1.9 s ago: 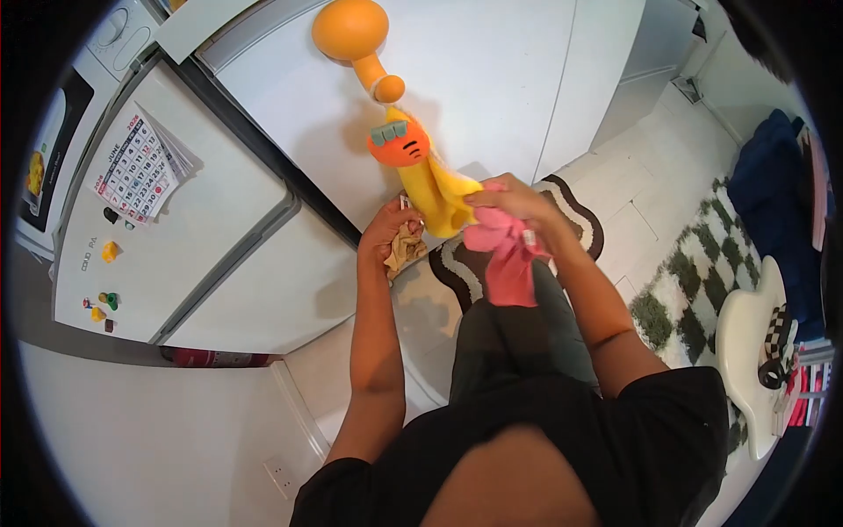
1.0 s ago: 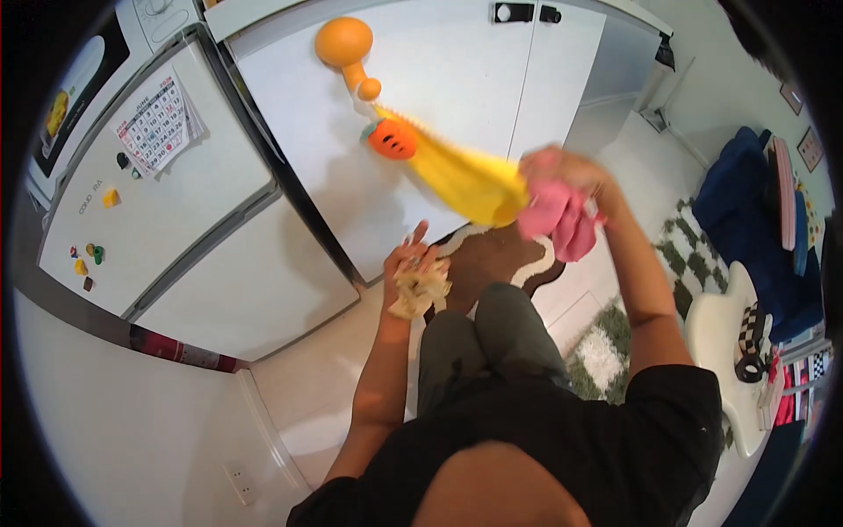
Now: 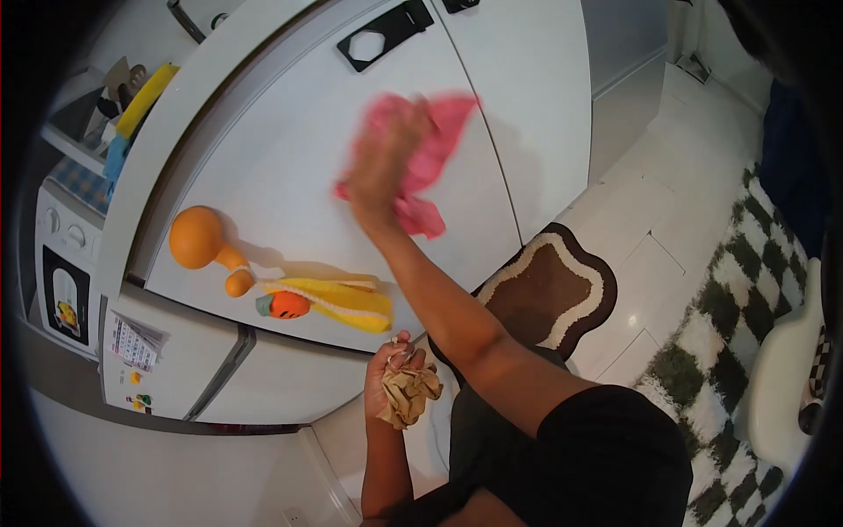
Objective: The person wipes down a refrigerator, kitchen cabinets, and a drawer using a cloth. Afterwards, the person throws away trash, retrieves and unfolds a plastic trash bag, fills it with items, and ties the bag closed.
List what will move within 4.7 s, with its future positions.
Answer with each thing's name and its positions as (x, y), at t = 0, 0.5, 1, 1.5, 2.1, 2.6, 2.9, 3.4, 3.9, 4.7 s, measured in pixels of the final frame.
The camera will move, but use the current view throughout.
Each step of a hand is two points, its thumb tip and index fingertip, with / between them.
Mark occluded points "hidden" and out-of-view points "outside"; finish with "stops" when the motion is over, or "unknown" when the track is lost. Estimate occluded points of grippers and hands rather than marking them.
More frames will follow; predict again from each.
pink cloth: (415, 158) (446, 194) (485, 258) (364, 137) (165, 227) (145, 306) (177, 223) (364, 22) (408, 126) (434, 100)
crumpled brown paper and wrappers: (408, 390) (418, 365) (422, 332) (347, 289) (366, 350) (350, 368) (342, 351) (375, 256) (423, 243) (446, 339)
left hand: (400, 346)/(404, 337) (408, 317)/(412, 309) (410, 287)/(416, 276) (313, 248)/(314, 222) (330, 303)/(331, 278) (317, 324)/(326, 298) (317, 296)/(323, 272) (358, 214)/(366, 202) (397, 212)/(401, 199) (406, 302)/(410, 285)
right hand: (382, 144)/(399, 124) (410, 176)/(436, 150) (489, 234)/(499, 233) (321, 172)/(296, 147) (153, 230)/(157, 200) (124, 318)/(132, 292) (152, 223)/(176, 189) (372, 15)/outside (443, 149)/(421, 136) (404, 109)/(386, 84)

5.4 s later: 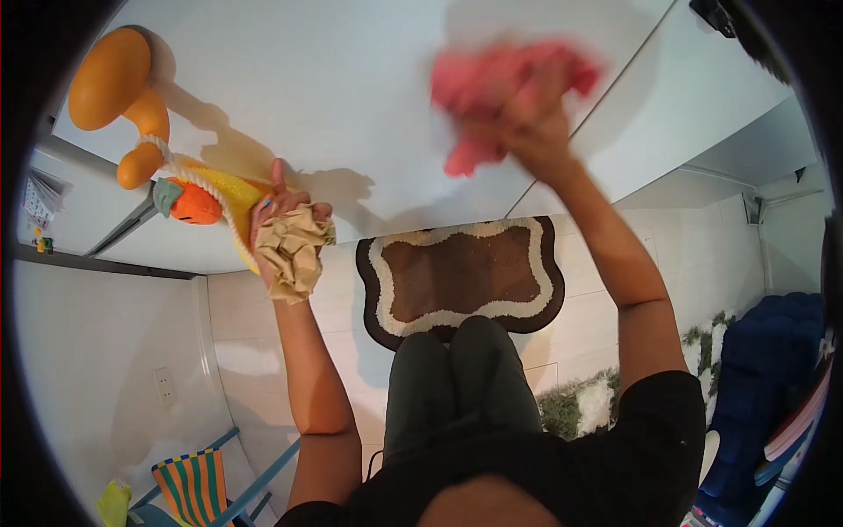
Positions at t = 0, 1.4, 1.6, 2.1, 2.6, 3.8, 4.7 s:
pink cloth: (501, 92) (389, 216) (359, 212) (435, 225) (603, 152) (778, 100) (722, 135)
crumpled brown paper and wrappers: (292, 249) (245, 279) (251, 281) (253, 271) (381, 279) (549, 275) (575, 272)
left hand: (266, 198)/(279, 163) (210, 223)/(224, 185) (213, 226)/(229, 187) (225, 218)/(241, 180) (368, 220)/(377, 200) (557, 210)/(566, 201) (583, 217)/(595, 210)
right hand: (489, 121)/(473, 103) (384, 213)/(361, 216) (350, 226)/(328, 222) (438, 239)/(412, 234) (594, 148)/(611, 136) unknown

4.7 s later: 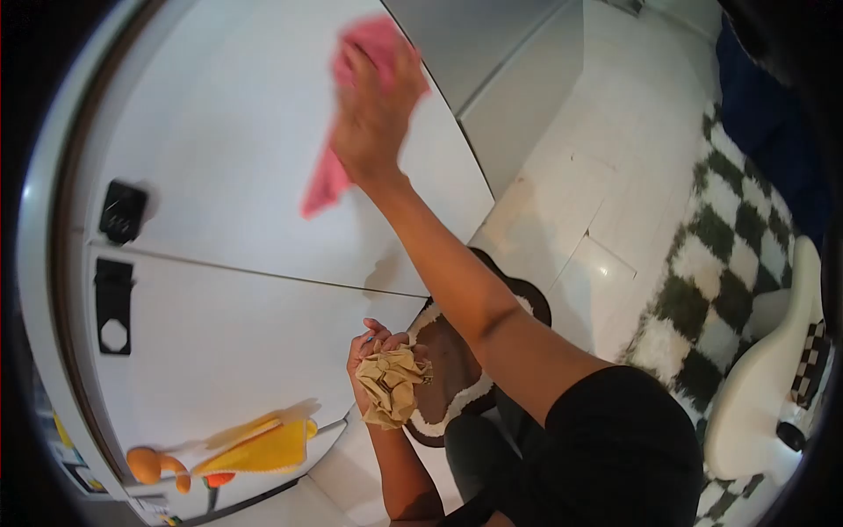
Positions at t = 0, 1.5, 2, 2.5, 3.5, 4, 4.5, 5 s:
pink cloth: (362, 92) (473, 222) (487, 216) outside outside outside outside outside
crumpled brown paper and wrappers: (393, 383) (384, 393) (382, 406) (424, 319) (421, 20) (419, 43) (433, 83) (471, 98)
left hand: (366, 334)/(365, 323) (360, 350)/(361, 340) (353, 359)/(350, 351) (382, 236)/(382, 219) outside outside/(430, 3) (423, 46)/(440, 39) (454, 73)/(466, 65)
right hand: (360, 78)/(369, 47) (480, 207)/(491, 196) (498, 176)/(503, 168) outside unknown

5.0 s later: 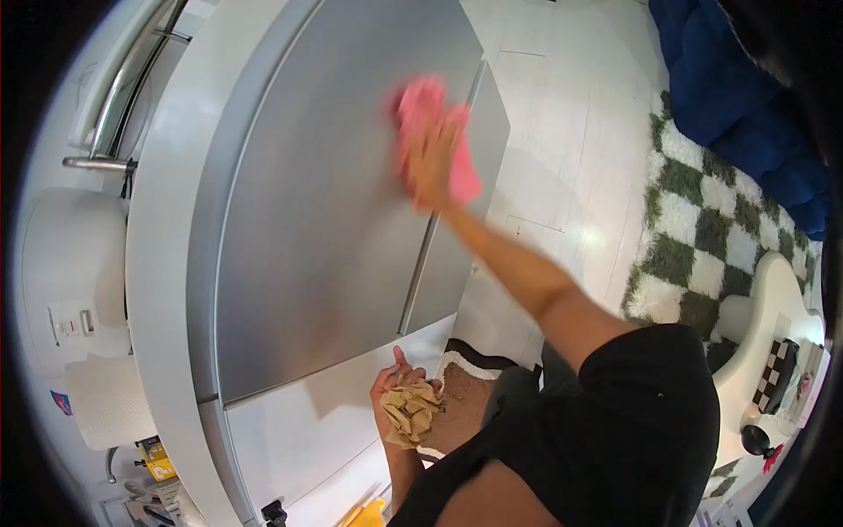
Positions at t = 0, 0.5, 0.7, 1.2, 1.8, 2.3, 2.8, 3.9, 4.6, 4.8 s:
pink cloth: (433, 138) (474, 133) (484, 79) (437, 270) (447, 249) (438, 181) (434, 197) (592, 259) (626, 253) (560, 140)
crumpled brown paper and wrappers: (411, 411) (423, 390) (421, 388) (416, 380) (423, 389) (414, 400) (404, 333) (455, 396) (449, 388) (452, 381)
gray-fronted drawer: (458, 224) (458, 224) (458, 224) (458, 224) (458, 224) (441, 224) (452, 229) (531, 252) (540, 243) (540, 243)
left hand: (391, 367)/(396, 351) (402, 343)/(409, 325) (401, 342)/(408, 325) (398, 343)/(409, 326) (397, 354)/(411, 336) (393, 363)/(399, 353) (410, 334)/(394, 312) (465, 359)/(478, 346) (456, 350)/(462, 340) (457, 343)/(464, 333)
right hand: (410, 140)/(423, 110) (460, 119)/(465, 106) (474, 65)/(480, 62) (423, 278)/(430, 260) (438, 214)/(459, 211) (420, 204)/(446, 172) (425, 211)/(428, 189) (582, 248)/(588, 238) (613, 211)/(618, 199) (533, 117)/(524, 104)

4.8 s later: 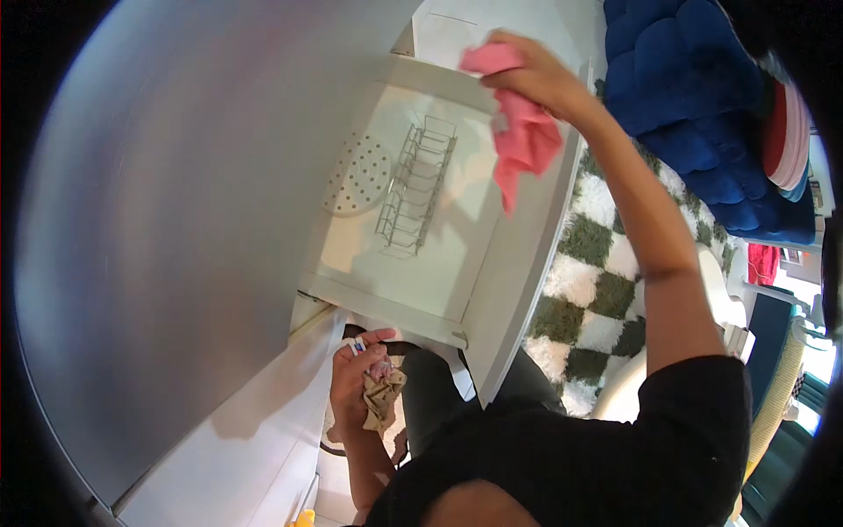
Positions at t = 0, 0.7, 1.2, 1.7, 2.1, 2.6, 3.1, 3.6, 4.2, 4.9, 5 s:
pink cloth: (518, 119) (430, 108) (464, 189) (408, 289) (334, 236) (429, 291) (472, 256) (509, 154) (526, 275) (568, 168) (566, 181)
crumpled brown paper and wrappers: (382, 393) (406, 301) (389, 324) (369, 354) (358, 376) (352, 388) (363, 380) (392, 366) (376, 395) (392, 406) (404, 409)
gray-fronted drawer: (454, 217) (454, 217) (454, 217) (454, 217) (454, 217) (454, 217) (454, 217) (454, 217) (454, 217) (437, 204) (438, 205)
left hand: (382, 349)/(388, 334) (400, 266)/(404, 262) (377, 286)/(384, 281) (354, 318)/(364, 304) (342, 338)/(350, 320) (334, 352)/(345, 326) (345, 343)/(355, 320) (378, 325)/(389, 304) (363, 341)/(380, 305) (393, 348)/(404, 310) (403, 352)/(414, 310)
right hand: (490, 88)/(482, 71) (431, 111)/(426, 101) (476, 216)/(461, 214) (396, 308)/(391, 298) (309, 271)/(300, 260) (436, 314)/(425, 307) (491, 259)/(484, 250) (514, 190)/(510, 179) (557, 300)/(548, 277) (554, 161)/(563, 158) (554, 167)/(563, 164)

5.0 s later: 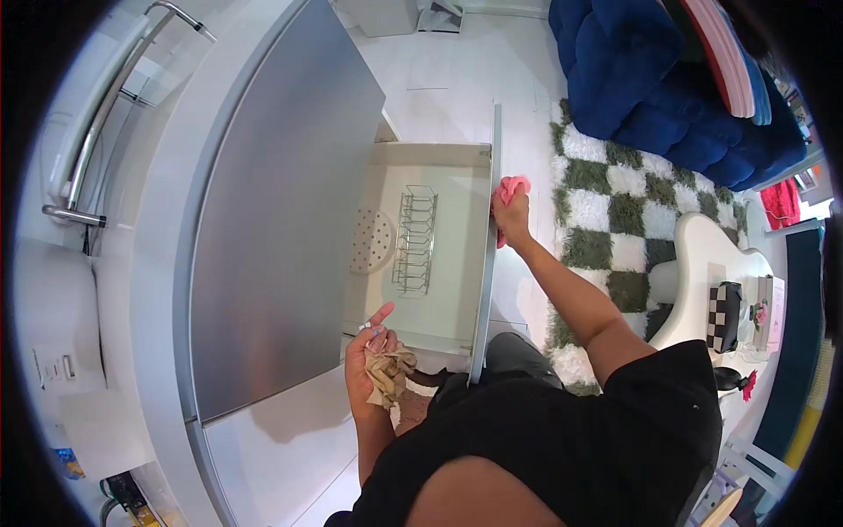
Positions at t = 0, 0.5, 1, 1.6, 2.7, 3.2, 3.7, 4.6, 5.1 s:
pink cloth: (510, 200) (455, 193) (416, 189) (389, 276) (136, 345) (192, 430) (175, 496) stops
crumpled brown paper and wrappers: (387, 373) (398, 384) (381, 407) (346, 429) (327, 421) outside outside outside (137, 510)
gray-fronted drawer: (432, 246) (420, 244) (394, 231) (390, 279) stops
left hand: (378, 330)/(390, 308) (385, 342)/(396, 317) (363, 370)/(374, 344) (328, 399)/(342, 375) (298, 381)/(321, 354) (244, 513)/(247, 490) outside outside (75, 422)/(78, 380)
right hand: (496, 193)/(504, 188) (442, 196)/(462, 178) (395, 193)/(417, 174) (371, 284)/(378, 267) (141, 380)/(131, 378) (195, 489)/(181, 483) outside unknown

